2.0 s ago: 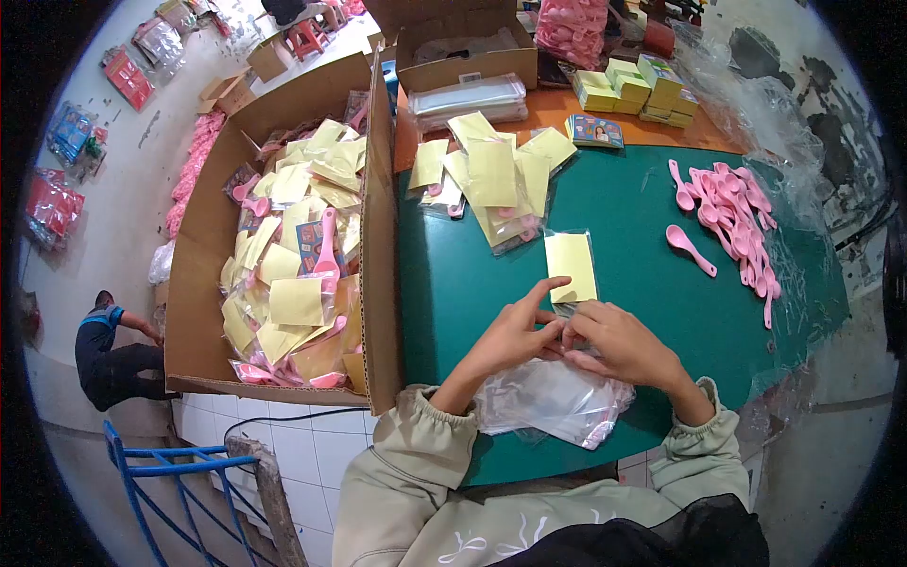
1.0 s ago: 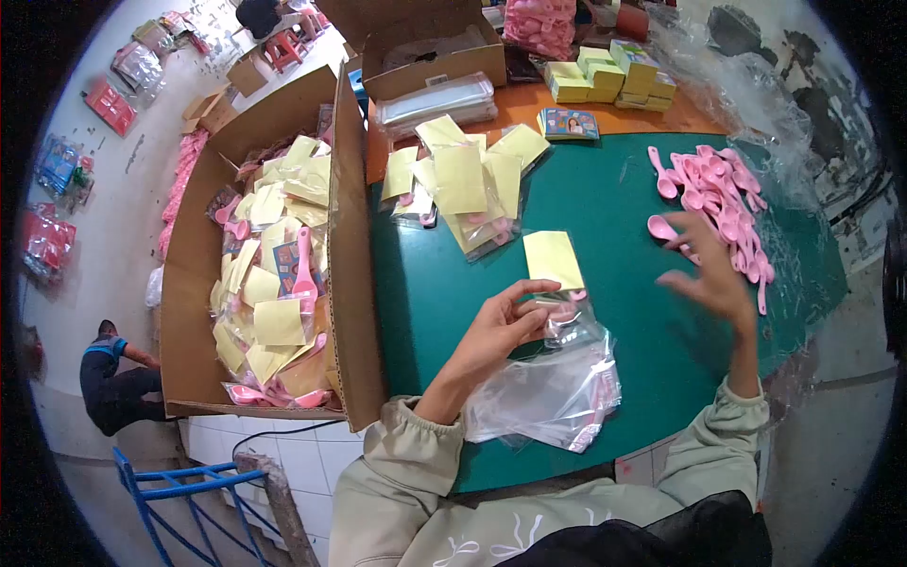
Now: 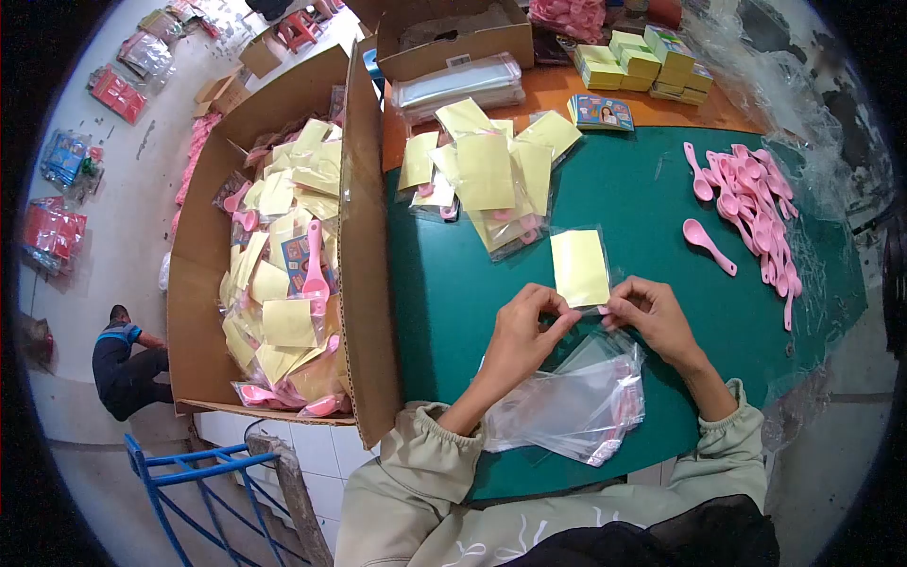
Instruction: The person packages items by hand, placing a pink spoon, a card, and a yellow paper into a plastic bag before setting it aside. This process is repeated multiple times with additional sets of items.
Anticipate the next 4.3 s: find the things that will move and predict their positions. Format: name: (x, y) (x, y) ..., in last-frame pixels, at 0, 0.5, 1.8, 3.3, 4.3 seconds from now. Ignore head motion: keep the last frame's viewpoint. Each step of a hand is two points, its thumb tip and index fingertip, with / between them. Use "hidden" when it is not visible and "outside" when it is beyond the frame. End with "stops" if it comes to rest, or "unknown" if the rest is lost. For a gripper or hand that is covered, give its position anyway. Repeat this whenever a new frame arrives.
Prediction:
bagged yellow card and spoon: (580, 269) (580, 271) (499, 145) stops
pink plastic spoon: (709, 247) (709, 247) (709, 247) (621, 291) (609, 315)
clear plastic bag: hidden hidden (584, 353) (579, 326) (594, 317)
left hand: (575, 315)/(563, 311) (571, 304)/(556, 298) (582, 376)/(585, 328) (565, 319)/(561, 300) (575, 322)/(575, 303)
right hand: (610, 303)/(609, 306) (611, 293)/(621, 292) (537, 171)/(529, 118) (646, 273)/(653, 243) (631, 295)/(631, 261)

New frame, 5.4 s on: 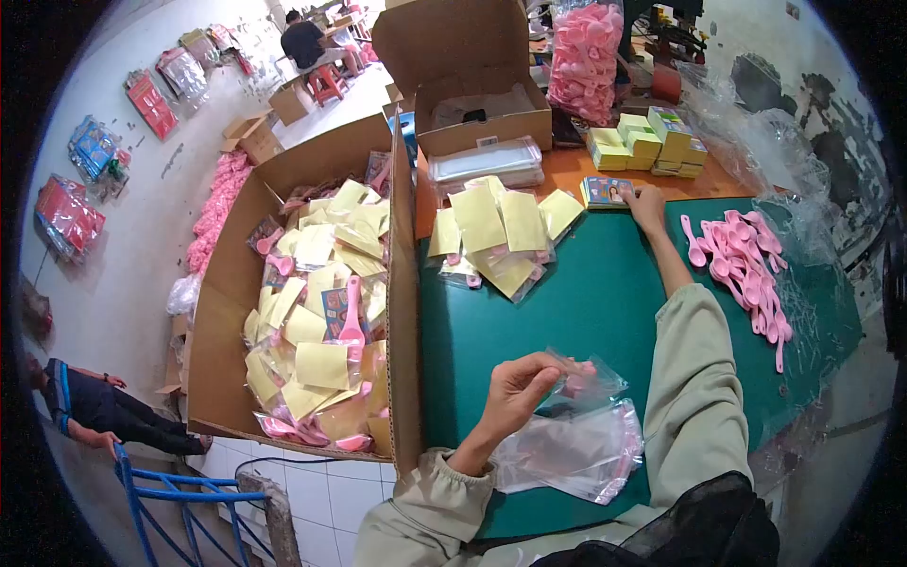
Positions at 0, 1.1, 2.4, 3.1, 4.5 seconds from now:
pink plastic spoon: (574, 377) (547, 351) (596, 360) hidden (593, 367)
clear plastic bag: (584, 380) (550, 334) (577, 336) stops
picture card with yellow back: (607, 189) (616, 290) (574, 320) (574, 320) (573, 331)
left hand: (554, 371)/(572, 374) (572, 296)/(581, 301) (555, 362)/(545, 340) (553, 369)/(560, 347) (574, 389)/(572, 366)
right hand: (620, 192)/(630, 193) (649, 286)/(645, 277) (602, 386)/(595, 355) (582, 403)/(587, 390) (606, 375)/(607, 368)

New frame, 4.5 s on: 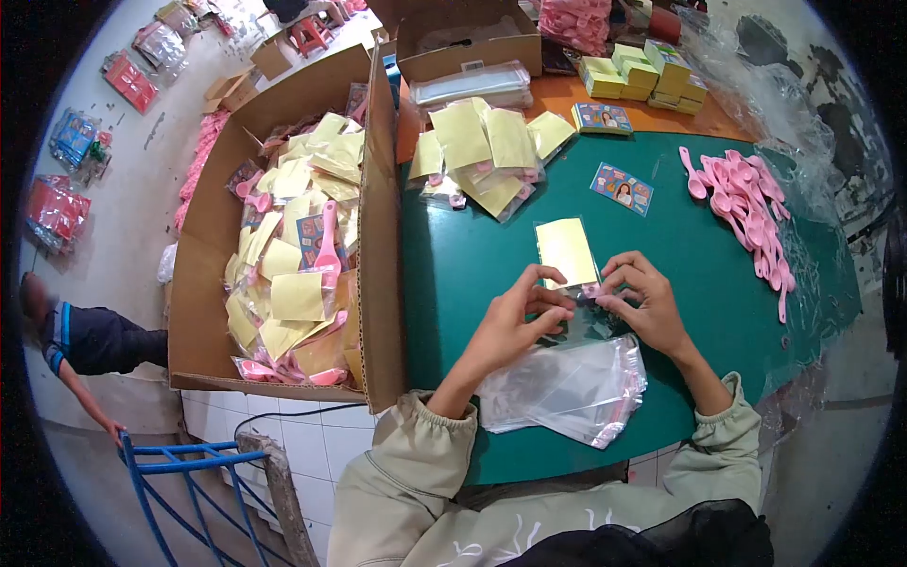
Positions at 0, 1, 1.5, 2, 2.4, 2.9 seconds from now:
clear plastic bag: (568, 261) (566, 260) (527, 174) (531, 187) stops
picture card with yellow back: (565, 252) (565, 254) (522, 168) (526, 181) stops
pink plastic spoon: (692, 173) (692, 173) (692, 173) (680, 179) (652, 248) (625, 275)
clear plastic bag: hidden (580, 322) (580, 322) (597, 324) (606, 316) (599, 307)
left hand: (567, 313)/(565, 288) (554, 290)/(540, 277) (530, 229)/(498, 183) (581, 329)/(581, 301) (590, 311)/(594, 290) (593, 306)/(590, 285)
right hand: (602, 299)/(604, 292) (597, 281)/(601, 278) (631, 242)/(621, 216) (688, 181)/(682, 153) (668, 216)/(672, 192) (639, 253)/(652, 225)

